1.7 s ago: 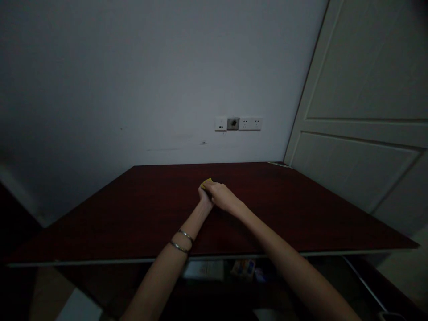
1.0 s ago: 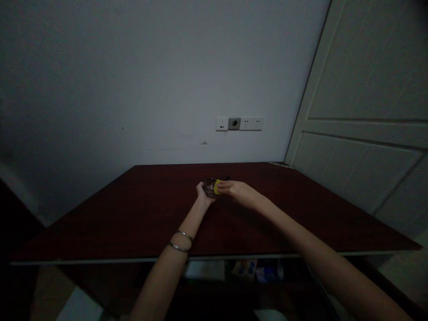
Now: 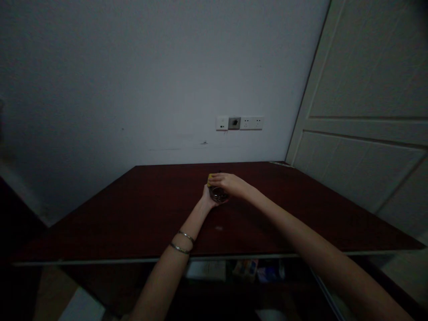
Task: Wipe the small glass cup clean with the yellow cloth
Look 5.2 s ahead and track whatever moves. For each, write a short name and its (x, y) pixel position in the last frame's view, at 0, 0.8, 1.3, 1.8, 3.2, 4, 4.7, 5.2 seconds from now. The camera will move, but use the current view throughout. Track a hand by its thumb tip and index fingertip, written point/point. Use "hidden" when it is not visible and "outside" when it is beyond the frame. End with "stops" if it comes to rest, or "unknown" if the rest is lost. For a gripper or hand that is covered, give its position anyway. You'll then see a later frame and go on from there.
small clear glass cup: (219, 192) (217, 189) (212, 188) (207, 187) (211, 188) (209, 186) (210, 183) (212, 182)
yellow cloth with black trim: (211, 178) (217, 177) (221, 181) (218, 187) (218, 186) (225, 182) stops
right hand: (217, 188)/(208, 186) (227, 184)/(215, 183) (228, 192)/(218, 188) (220, 197)/(213, 191) (230, 194)/(215, 193) (224, 179)/(224, 174) (227, 179)/(228, 175) (229, 178)/(229, 174)

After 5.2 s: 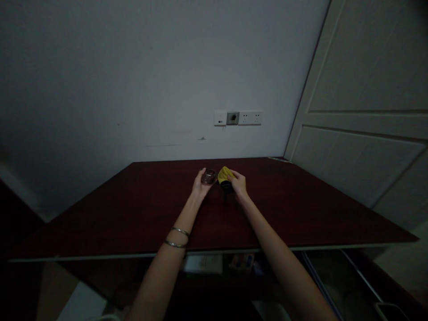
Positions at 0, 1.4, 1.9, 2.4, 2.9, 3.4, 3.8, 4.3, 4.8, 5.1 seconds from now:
small clear glass cup: (209, 177) (206, 175) (208, 175) (210, 174) (216, 172) (219, 169) (216, 170) (218, 177) (213, 180) (212, 182)
yellow cloth with black trim: (225, 178) (223, 176) (219, 177) (221, 181) (223, 180) (227, 175) (224, 176) (235, 173) (222, 177) (216, 176)
left hand: (205, 169)/(207, 170) (201, 168)/(207, 166) (205, 169)/(210, 167) (208, 170)/(213, 168) (211, 169)/(213, 169) (213, 171)/(216, 172) (209, 170)/(213, 173) (211, 173)/(216, 176) (208, 175)/(215, 175) (208, 174)/(213, 175)
right hand: (226, 174)/(226, 170) (233, 173)/(228, 171) (222, 171)/(220, 171) (219, 175)/(219, 176) (222, 173)/(223, 172) (222, 173)/(230, 167) (217, 177)/(227, 168) (241, 165)/(236, 165) (216, 166)/(211, 164) (211, 176)/(208, 167)

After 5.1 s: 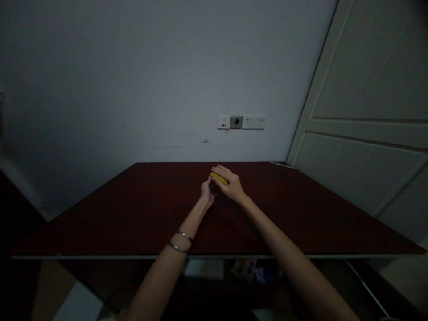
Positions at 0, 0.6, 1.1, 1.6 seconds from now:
right hand: (215, 179)/(212, 170) (214, 173)/(210, 169) (217, 166)/(212, 164) (210, 171)/(206, 169)

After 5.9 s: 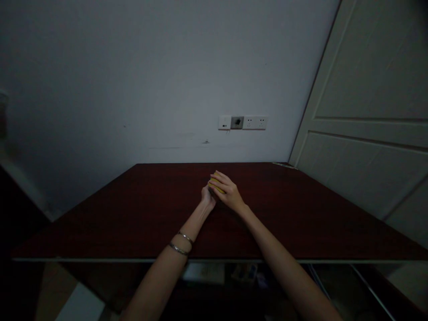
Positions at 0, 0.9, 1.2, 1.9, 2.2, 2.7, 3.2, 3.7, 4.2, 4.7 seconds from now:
small clear glass cup: hidden (212, 187) (213, 186) (213, 185) (215, 185) (214, 184) (214, 183) (217, 183) stops
yellow cloth with black trim: (217, 185) (218, 184) (220, 183) (221, 185) (224, 184) (227, 186) stops
right hand: (214, 188)/(209, 181) (215, 187)/(209, 182) (218, 185)/(213, 179) (219, 187)/(215, 181) (223, 182)/(219, 176) (224, 181)/(220, 175) (225, 176)/(225, 169) (216, 192)/(223, 168) (221, 180)/(228, 166) (219, 181)/(223, 170)

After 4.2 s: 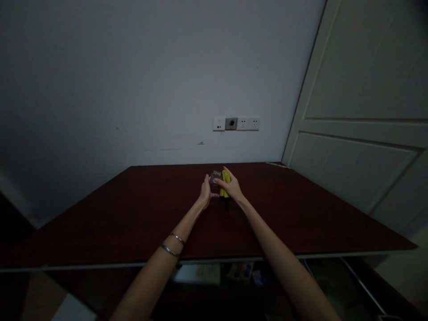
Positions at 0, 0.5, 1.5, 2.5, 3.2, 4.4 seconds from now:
yellow cloth with black trim: (225, 185) (223, 185) (220, 186) (211, 179) (215, 182) (215, 179)
left hand: (208, 176)/(218, 178) (219, 191)/(216, 178) (218, 194)/(213, 179) (215, 189)/(210, 178) (217, 190)/(212, 179) (217, 190)/(210, 182)
right hand: (216, 180)/(223, 166) (214, 181)/(218, 170) (217, 177)/(212, 174) (207, 184)/(204, 179) (212, 182)/(210, 176) (213, 185)/(210, 178)

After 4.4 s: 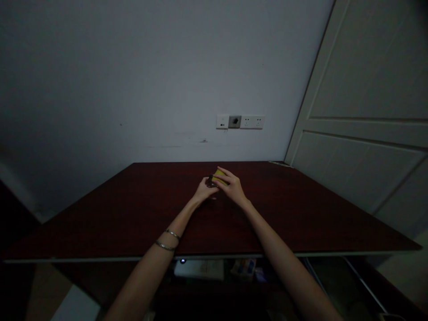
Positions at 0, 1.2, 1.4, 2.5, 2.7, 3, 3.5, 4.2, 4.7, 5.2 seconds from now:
yellow cloth with black trim: (219, 177) (224, 179) (224, 180) (228, 182) (227, 183) (228, 183) (234, 196) stops
left hand: (220, 188)/(213, 180) (219, 186)/(217, 181) (219, 186)/(216, 181) (219, 186)/(216, 181) (220, 186)/(215, 181) (218, 184)/(216, 181) (216, 180)/(215, 182) (218, 187)/(219, 185) (217, 195)/(209, 171) (219, 194)/(215, 177)
right hand: (217, 182)/(214, 176) (222, 179)/(220, 173) (221, 181)/(219, 175) (223, 179)/(221, 174) (221, 181)/(220, 175) (225, 175)/(224, 168) (225, 185)/(224, 169) (218, 194)/(219, 174) (217, 185)/(217, 178) (218, 187)/(218, 176)

